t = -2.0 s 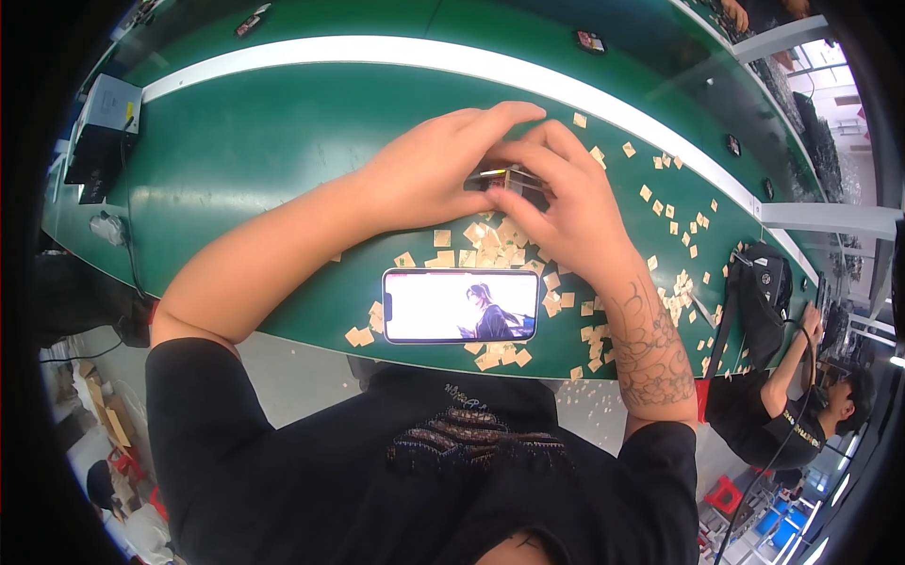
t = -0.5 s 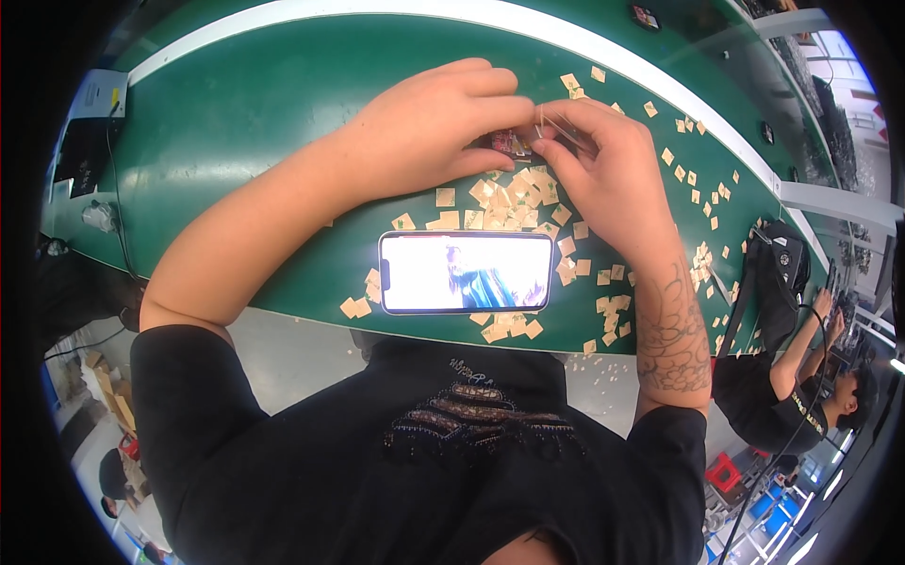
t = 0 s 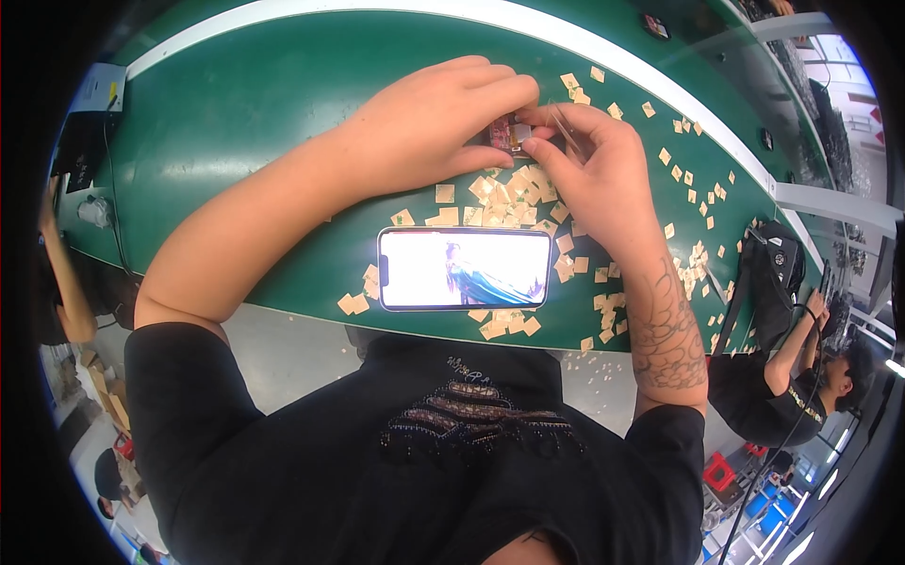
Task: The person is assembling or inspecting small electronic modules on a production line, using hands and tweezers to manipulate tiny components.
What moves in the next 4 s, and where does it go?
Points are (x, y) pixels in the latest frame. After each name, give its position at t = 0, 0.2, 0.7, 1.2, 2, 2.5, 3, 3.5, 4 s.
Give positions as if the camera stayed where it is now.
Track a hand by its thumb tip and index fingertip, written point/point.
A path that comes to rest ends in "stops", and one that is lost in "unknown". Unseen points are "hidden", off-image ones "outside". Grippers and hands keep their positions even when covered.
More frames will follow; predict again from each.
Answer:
black electronic module with red board: (511, 136) (508, 136) (527, 146) (541, 154) outside outside stops
black electronic module with red board: outside outside outside outside outside outside (565, 42) (542, 52) (498, 91)
metal tweezers: (568, 134) (565, 132) (547, 104) (566, 116) (613, 74) (593, 68) (567, 78) (539, 90) (544, 84)
tan adhesive backing square: hidden hidden hidden (545, 98) (601, 44) (570, 39) outside outside hidden
left hand: (500, 160)/(517, 115) (502, 158)/(520, 112) (497, 155)/(517, 111) (503, 144)/(521, 123) outside outside (491, 60)/outside (492, 97)/(537, 24) (509, 92)/(548, 27)
right hand: (527, 143)/(528, 119) (530, 140)/(530, 120) (532, 125)/(526, 106) (537, 118)/(534, 105) (599, 54)/(596, 45) (572, 51)/(570, 56) (549, 72)/(547, 73) (552, 93)/(548, 82) (553, 93)/(555, 82)

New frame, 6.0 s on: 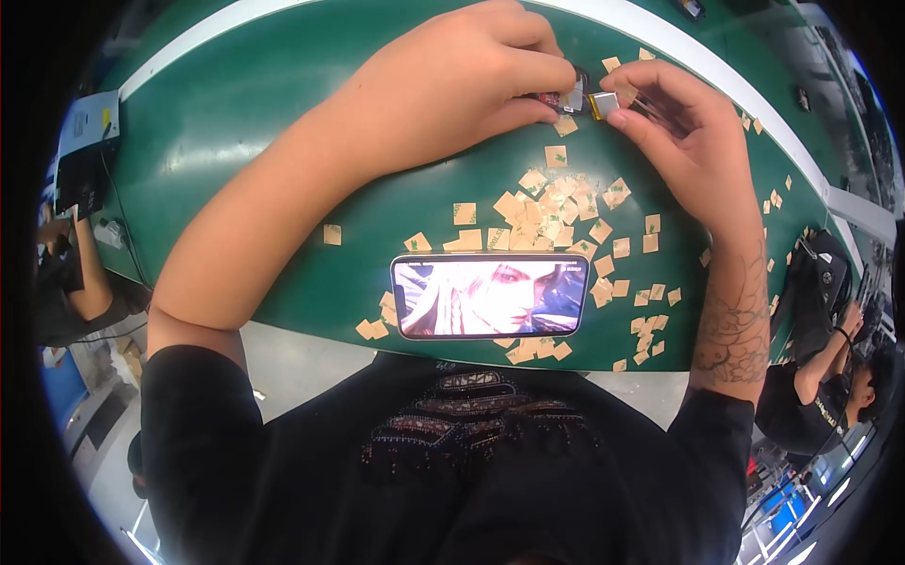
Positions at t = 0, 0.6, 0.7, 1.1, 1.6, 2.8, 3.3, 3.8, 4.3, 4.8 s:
black electronic module with red board: (568, 95) (578, 97) (570, 96) (558, 89) (554, 91) (554, 90) (557, 92) (580, 78) (572, 84) (578, 19)
metal tweezers: (651, 110) (634, 108) (629, 103) (618, 96) (610, 91) (623, 107) (636, 107) (664, 101) (653, 97) (661, 91)
tan adhesive backing square: (626, 96) (614, 88) (607, 83) (594, 76) (587, 74) (608, 85) (630, 74) (652, 63) (639, 55) (649, 54)
left hand: (542, 110)/(559, 85) (540, 113)/(561, 91) (537, 109)/(556, 88) (534, 112)/(571, 64) (540, 113)/(569, 71) (548, 114)/(580, 50) (552, 114)/(584, 56) (559, 94)/(574, 41) (564, 91)/(584, 59) (558, 15)/outside
right hand: (613, 105)/(615, 84) (599, 99)/(594, 74) (590, 98)/(587, 73) (582, 98)/(585, 74) (577, 94)/(577, 71) (572, 109)/(581, 97) (583, 101)/(592, 94) (596, 89)/(599, 88) (584, 93)/(591, 86) (590, 81)/(612, 81)

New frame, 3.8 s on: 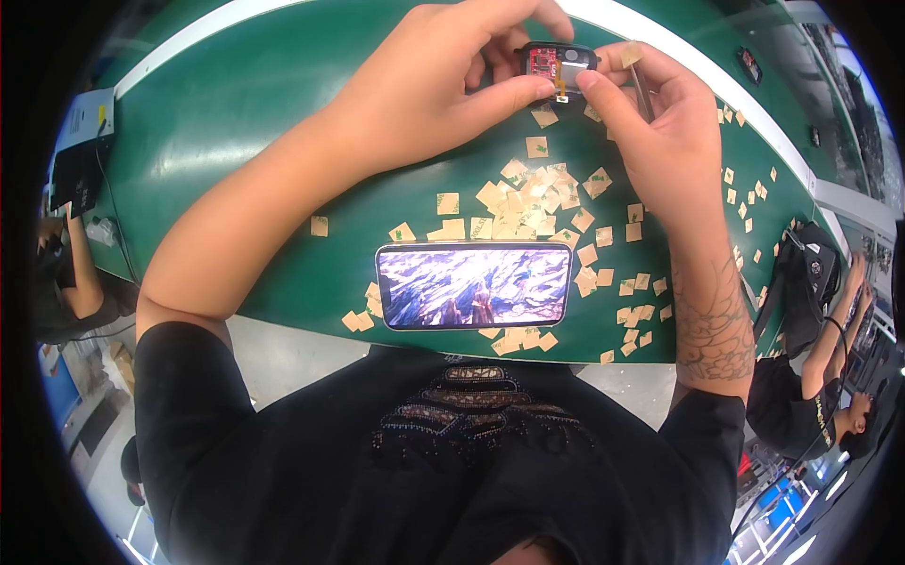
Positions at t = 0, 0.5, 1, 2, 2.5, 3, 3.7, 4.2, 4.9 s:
black electronic module with red board: (557, 69) (549, 75) (553, 13) hidden hidden outside stops
metal tweezers: (642, 92) (632, 89) (640, 83) (625, 57) (599, 39) (598, 57) (584, 53) (575, 50) (594, 41)
tan adhesive backing square: (629, 55) (617, 48) (628, 48) (620, 41) (590, 20) (571, 35) hidden hidden hidden
left hand: (538, 87)/(553, 36) (543, 83)/(562, 53) (538, 12)/outside outside outside outside (530, 41)/(532, 30) (553, 36)/(551, 24) (565, 13)/(552, 9)
right hand: (575, 81)/(578, 81) (564, 87)/(571, 80) (570, 75)/(592, 75) (621, 59)/(603, 45) (595, 43)/(590, 34) (597, 65)/(589, 46) (533, 65)/(538, 60) (583, 66)/(584, 42) (593, 68)/(591, 45)

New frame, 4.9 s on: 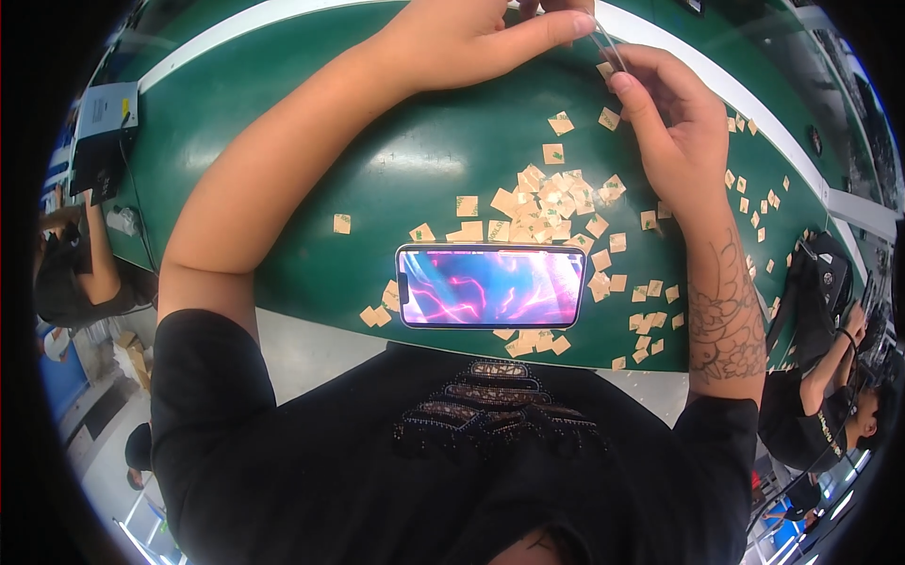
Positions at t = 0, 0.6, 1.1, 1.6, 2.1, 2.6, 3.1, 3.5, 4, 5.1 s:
metal tweezers: (609, 51) (610, 56) (622, 45) (630, 40) (638, 36) (628, 36) (622, 39) (625, 38) (626, 42) (619, 41)
left hand: (581, 24)/(568, 20) (587, 20)/(573, 10) (588, 13)/(574, 1) (588, 11)/(570, 3) (585, 14)/(557, 13) (586, 14)/(575, 5) (588, 37)/(604, 4) (584, 22)/outside (584, 18)/outside (582, 4)/outside
right hand: (609, 78)/(606, 55) (615, 78)/(592, 59) (633, 74)/(615, 50) (640, 66)/(620, 46) (648, 61)/(630, 42) (640, 60)/(623, 44) (636, 64)/(612, 48) (645, 62)/(614, 53) (650, 64)/(616, 62) (648, 63)/(611, 65)

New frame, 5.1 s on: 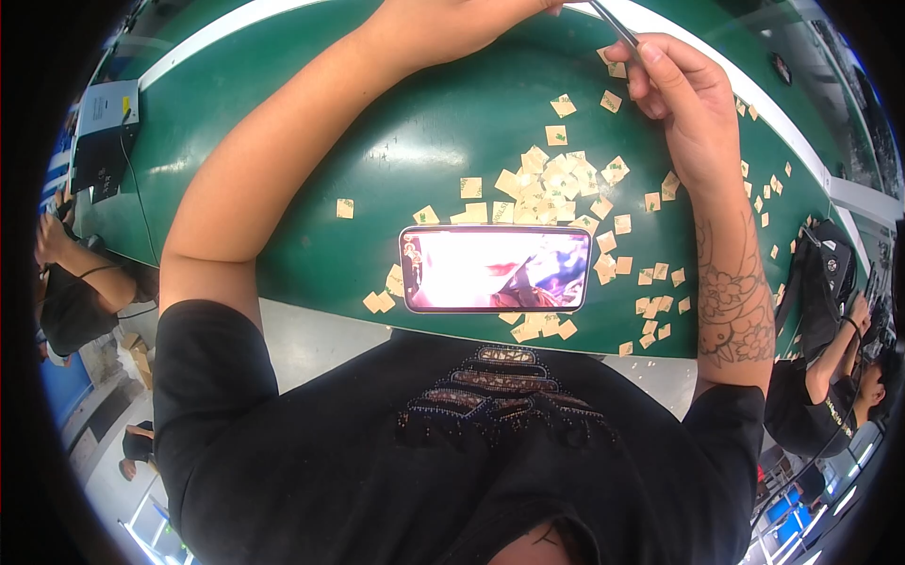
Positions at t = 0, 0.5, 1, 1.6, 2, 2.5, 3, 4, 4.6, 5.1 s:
metal tweezers: (617, 27) (619, 25) (617, 26) (611, 23) (612, 20) (627, 17) (618, 21) (607, 27) (626, 3) (628, 16)
right hand: (646, 48)/(610, 50) (647, 45)/(611, 48) (647, 46)/(612, 47) (646, 46)/(611, 46) (645, 44)/(610, 45) (650, 37)/(615, 34) (642, 40)/(607, 36) (631, 42)/(598, 44) (648, 35)/(622, 13) (644, 40)/(617, 19)

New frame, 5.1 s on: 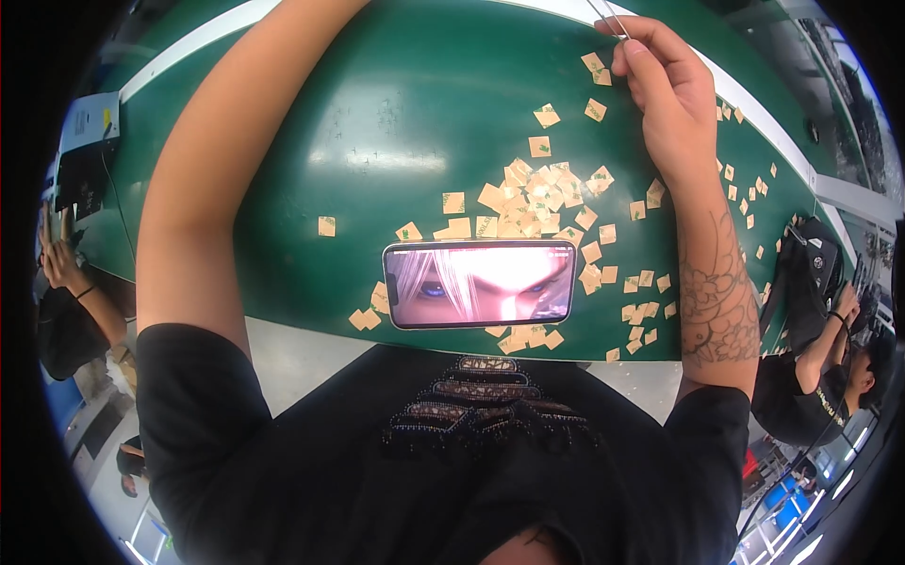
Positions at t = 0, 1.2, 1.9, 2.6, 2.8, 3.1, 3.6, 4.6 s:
right hand: (628, 45)/(600, 24) (613, 48)/(592, 36) (612, 46)/(593, 36) (613, 49)/(591, 37) (613, 50)/(590, 38) (610, 50)/(590, 37) (610, 50)/(590, 39) (627, 41)/(602, 22)

